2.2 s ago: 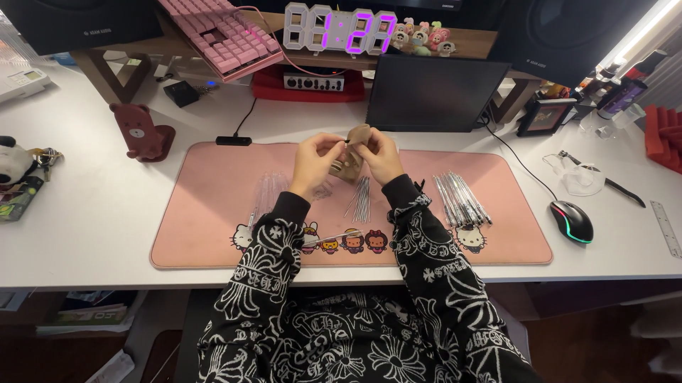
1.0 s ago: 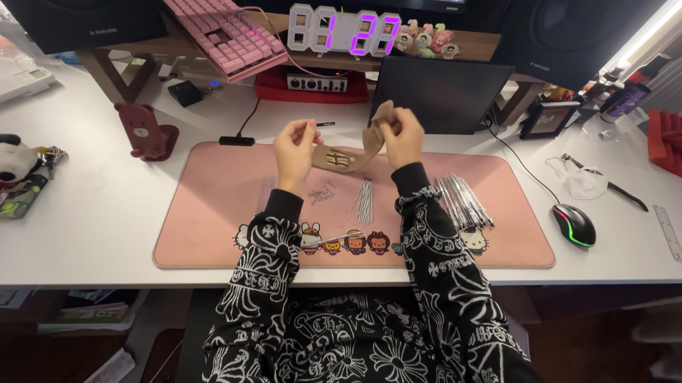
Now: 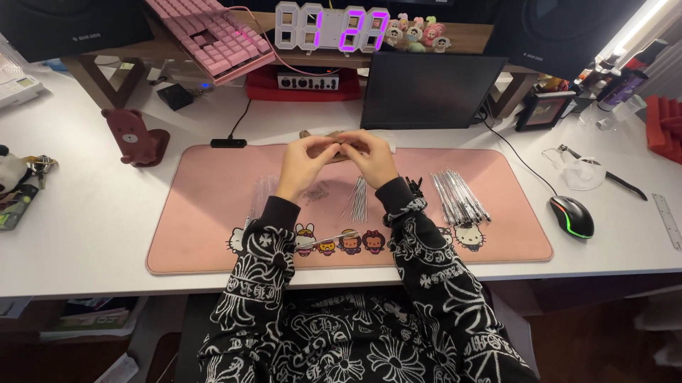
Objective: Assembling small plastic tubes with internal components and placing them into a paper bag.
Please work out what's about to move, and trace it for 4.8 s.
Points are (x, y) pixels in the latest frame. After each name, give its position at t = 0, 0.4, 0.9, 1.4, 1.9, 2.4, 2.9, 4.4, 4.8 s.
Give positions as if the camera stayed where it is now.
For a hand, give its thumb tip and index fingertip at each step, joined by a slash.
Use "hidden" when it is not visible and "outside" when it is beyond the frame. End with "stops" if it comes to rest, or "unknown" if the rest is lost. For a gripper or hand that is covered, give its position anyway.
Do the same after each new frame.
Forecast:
small black pen clicker: (346, 131) (361, 131) (369, 130) (364, 145) (362, 145) (361, 145) (361, 145) (349, 152) (347, 153)
clear pen barrel with refill: (329, 239) (329, 239) (350, 230) (338, 184) stops
left hand: (341, 146)/(335, 140) (351, 221)/(340, 210) (350, 238)/(343, 230) (349, 161)/(353, 157) (347, 164)/(351, 160) (345, 162)/(349, 157) (350, 168)/(352, 160) (346, 162)/(347, 155) (346, 162)/(346, 155)
right hand: (341, 145)/(336, 134) (367, 134)/(355, 124) (364, 134)/(361, 124) (366, 131)/(366, 126) (366, 131)/(364, 124) (364, 130)/(363, 128) (368, 128)/(371, 128) (347, 141)/(350, 144) (350, 140)/(350, 147)

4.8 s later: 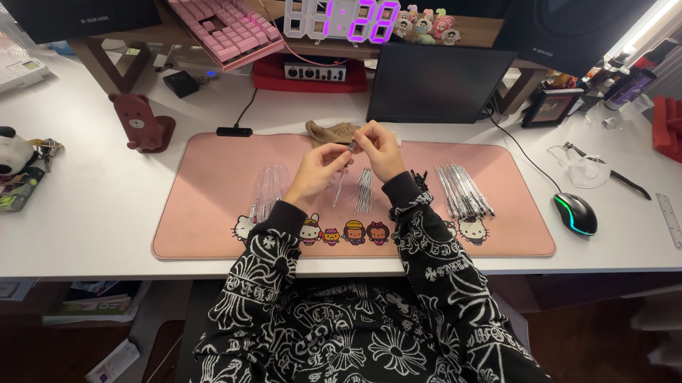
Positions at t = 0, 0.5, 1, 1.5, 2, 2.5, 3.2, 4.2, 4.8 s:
small black pen clicker: (353, 145) (350, 143) (349, 144) (357, 136) (365, 128) (372, 129) (375, 130) (351, 145) (356, 146)
clear pen barrel with refill: (342, 179) (340, 176) (341, 176) (339, 176) (336, 141) (339, 140) (341, 139) (326, 136) (328, 136)
left hand: (351, 154)/(351, 147) (347, 150)/(349, 145) (346, 149)/(349, 145) (346, 149)/(348, 144) (337, 143)/(335, 136) (339, 142)/(336, 133) (339, 143)/(336, 133) (318, 129)/(325, 129) (320, 130)/(326, 129)
right hand: (355, 132)/(355, 140) (355, 132)/(351, 128) (350, 137)/(347, 131) (345, 142)/(346, 128) (369, 125)/(367, 119) (359, 128)/(350, 131) (358, 128)/(350, 132) (361, 140)/(338, 131) (376, 132)/(344, 134)

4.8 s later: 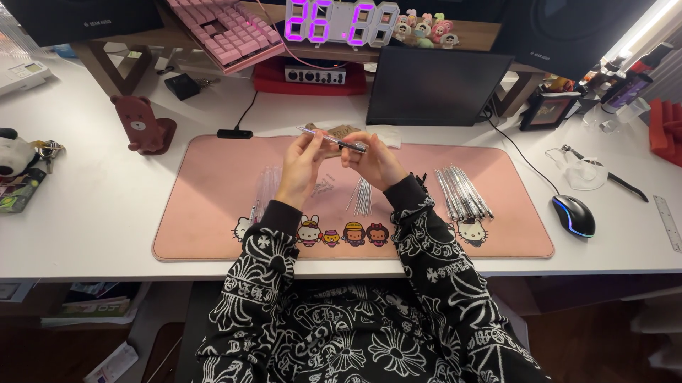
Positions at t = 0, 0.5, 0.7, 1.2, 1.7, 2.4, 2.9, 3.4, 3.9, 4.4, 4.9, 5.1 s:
small black pen clicker: (356, 148) (360, 151) (359, 151) (326, 175) (326, 169) (323, 136) (314, 136) (313, 139) (306, 138) (304, 123) (356, 133) (361, 135)
clear pen barrel with refill: (328, 138) (332, 140) (331, 139) (332, 142) (348, 146) (349, 131) (344, 132) (342, 135) (339, 135) (331, 145) (342, 164) (344, 162)
left hand: (320, 133)/(326, 132) (323, 133)/(330, 132) (324, 133)/(330, 130) (331, 138)/(344, 133) (328, 138)/(344, 140) (312, 129)/(334, 124) (300, 125)/(330, 122) (325, 137)/(330, 128) (322, 136)/(328, 127) (318, 133)/(331, 131) (344, 149)/(359, 156) (345, 150)/(359, 151)
right hand: (376, 134)/(345, 136) (376, 133)/(346, 139) (376, 133)/(344, 138) (366, 133)/(348, 120) (364, 131)/(359, 129) (373, 125)/(366, 124) (367, 129)/(361, 127) (365, 130)/(358, 130) (363, 132)/(358, 131) (345, 159)/(343, 133) (361, 135)/(347, 130) (362, 132)/(355, 133)

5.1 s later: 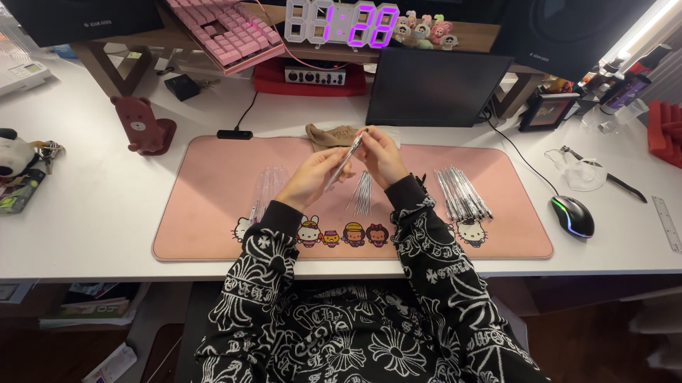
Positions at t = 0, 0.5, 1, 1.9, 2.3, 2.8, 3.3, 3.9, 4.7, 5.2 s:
brown cloth: (332, 136) (332, 136) (332, 136) (332, 136) (332, 136) (332, 136) (318, 137) (328, 138) (355, 129) (355, 132)
small black pen clicker: (360, 136) (369, 127) (345, 145) hidden hidden hidden hidden hidden hidden hidden
clear pen barrel with refill: (343, 163) (343, 132) (319, 142) (464, 183) (464, 193) hidden hidden hidden hidden hidden
clear empty pen barrel: hidden hidden hidden hidden hidden hidden hidden (271, 157) (351, 124) (351, 136)
left hand: (344, 151)/(359, 151) (314, 132)/(329, 126) (332, 138)/(340, 140) (342, 152)/(353, 153) (334, 147)/(346, 147) (251, 174)/(244, 176) (258, 193)/(248, 196) (274, 160)/(270, 167) (348, 133)/(344, 133) (345, 151)/(342, 147)
right hand: (362, 133)/(355, 134) (377, 125)/(371, 124) (349, 146)/(347, 139) (473, 191)/(482, 189) (466, 203)/(474, 201) (425, 182)/(428, 180) (318, 144)/(321, 132) (342, 133)/(342, 128) (349, 129)/(343, 124) (357, 129)/(350, 130)

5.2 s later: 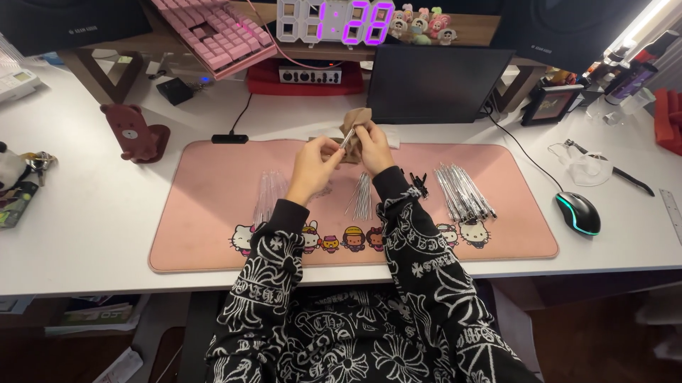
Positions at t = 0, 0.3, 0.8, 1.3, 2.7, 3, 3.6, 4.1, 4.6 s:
clear empty pen barrel: (350, 135) (348, 140) (357, 124) (354, 122) (359, 130) (352, 122) (362, 134) stops
left hand: (343, 152)/(341, 148) (343, 150)/(338, 148) (343, 145)/(340, 145) (346, 148)/(341, 152) (352, 156)/(344, 163) (347, 150)/(341, 156) (353, 155)/(347, 158) (345, 153)/(344, 155) (345, 151)/(343, 153)
right hand: (355, 128)/(348, 129) (352, 127)/(346, 127) (354, 123)/(349, 124) (349, 127)/(346, 132) (361, 122)/(359, 120) (350, 127)/(344, 133) (376, 114)/(373, 111) stops

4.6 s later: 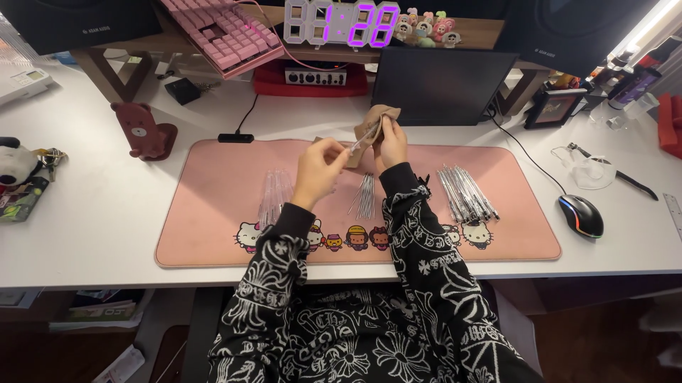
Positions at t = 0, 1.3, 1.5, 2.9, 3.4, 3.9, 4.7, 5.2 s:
brown cloth: (369, 133) (358, 133) (362, 133) (369, 133) (350, 135) (360, 133) (362, 140) (356, 142)
clear empty pen barrel: (364, 137) (362, 128) (364, 138) (364, 140) (355, 121) (364, 127) (357, 132) (340, 118)
left hand: (349, 151)/(348, 153) (356, 154)/(351, 155) (360, 160)/(352, 161) (353, 157)/(351, 160) (350, 148)/(345, 150) (358, 152)/(352, 156) (346, 142)/(342, 137) (314, 112)/(315, 111)
right hand: (385, 116)/(381, 112) (364, 121)/(357, 119) (375, 119)/(370, 115) (380, 118)/(378, 113) (353, 128)/(349, 126) (367, 120)/(362, 116) (378, 117)/(377, 114) (375, 118)/(374, 112)

